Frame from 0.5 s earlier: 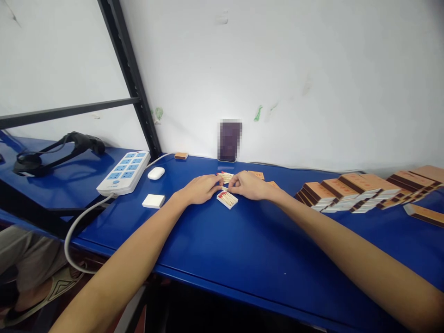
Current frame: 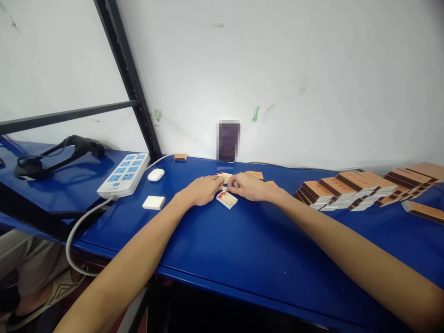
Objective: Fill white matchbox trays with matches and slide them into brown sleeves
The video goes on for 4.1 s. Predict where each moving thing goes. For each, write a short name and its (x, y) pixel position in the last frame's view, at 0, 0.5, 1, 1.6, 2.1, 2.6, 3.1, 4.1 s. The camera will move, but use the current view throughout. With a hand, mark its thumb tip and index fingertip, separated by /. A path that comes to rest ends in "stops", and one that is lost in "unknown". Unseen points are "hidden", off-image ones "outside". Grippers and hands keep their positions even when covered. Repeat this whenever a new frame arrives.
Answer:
left hand: (221, 188)/(222, 187) (218, 188)/(221, 188) (222, 195)/(221, 197) (220, 188)/(223, 191) (217, 185)/(216, 188) (217, 184)/(214, 188) (219, 181)/(216, 185) (230, 193)/(225, 197)
right hand: (229, 189)/(231, 193) (232, 191)/(234, 194) (231, 204)/(239, 206) (226, 207)/(232, 201) (233, 203)/(231, 203) (230, 196)/(231, 194) (228, 200)/(228, 193) (236, 193)/(231, 190)

